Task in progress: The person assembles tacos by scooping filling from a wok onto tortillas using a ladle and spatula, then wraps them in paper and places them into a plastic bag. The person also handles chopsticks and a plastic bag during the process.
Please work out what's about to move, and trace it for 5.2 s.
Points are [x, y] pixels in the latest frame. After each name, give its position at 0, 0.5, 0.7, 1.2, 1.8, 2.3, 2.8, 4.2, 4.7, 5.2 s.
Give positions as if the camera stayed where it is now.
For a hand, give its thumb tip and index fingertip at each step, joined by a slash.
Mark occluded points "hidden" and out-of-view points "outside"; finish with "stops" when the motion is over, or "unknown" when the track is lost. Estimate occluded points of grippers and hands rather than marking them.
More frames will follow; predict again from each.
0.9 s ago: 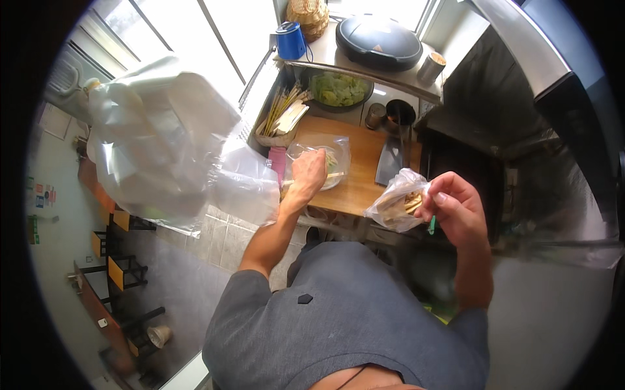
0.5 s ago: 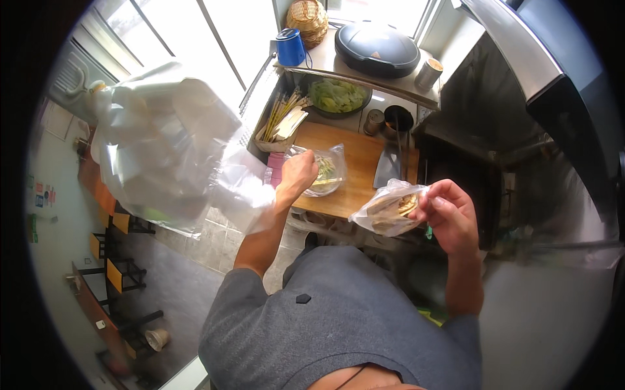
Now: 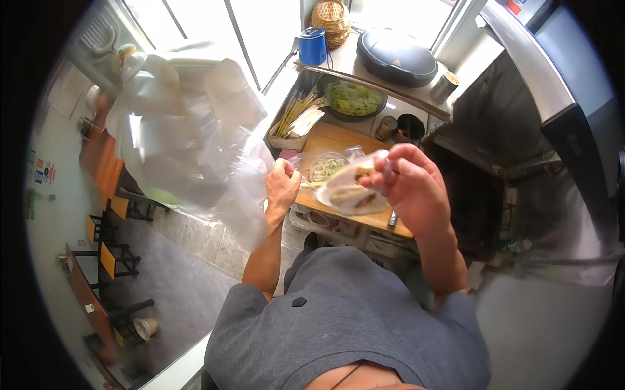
small plastic bag with filled flatbread wrap: [353, 188] [316, 167] [323, 167] [326, 168] [330, 167] [329, 165] [333, 165] [334, 164] [328, 160] [332, 167]
left hand: [294, 169]/[291, 170] [287, 172]/[286, 174] [295, 166]/[294, 165] [298, 186]/[296, 184] [306, 162]/[306, 152] [309, 185]/[309, 184] [304, 184]/[305, 184] [333, 168]/[333, 155] [311, 167]/[320, 170] [333, 164]/[332, 159]
right hand: [403, 163]/[392, 154] [343, 142]/[337, 140] [349, 140]/[345, 142] [343, 150]/[337, 154] [343, 151]/[341, 146] [344, 144]/[342, 145] [347, 147]/[344, 148] [348, 159]/[349, 151] [353, 164]/[348, 169] [341, 162]/[342, 164]

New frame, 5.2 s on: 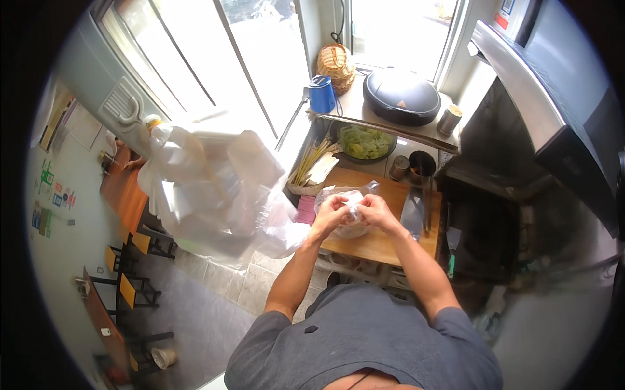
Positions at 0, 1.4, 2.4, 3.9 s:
small plastic bag with filled flatbread wrap: [350, 212] [359, 220] [352, 214] [299, 275]
clear plastic bag with bowl of noodles: [348, 216] [359, 224] [351, 217] [306, 277]
left hand: [350, 209]/[349, 204] [359, 206]/[356, 178] [353, 219]/[362, 203] [281, 280]/[286, 281]
right hand: [358, 206]/[359, 208] [360, 198]/[358, 201] [359, 212]/[356, 213] [304, 261]/[310, 267]

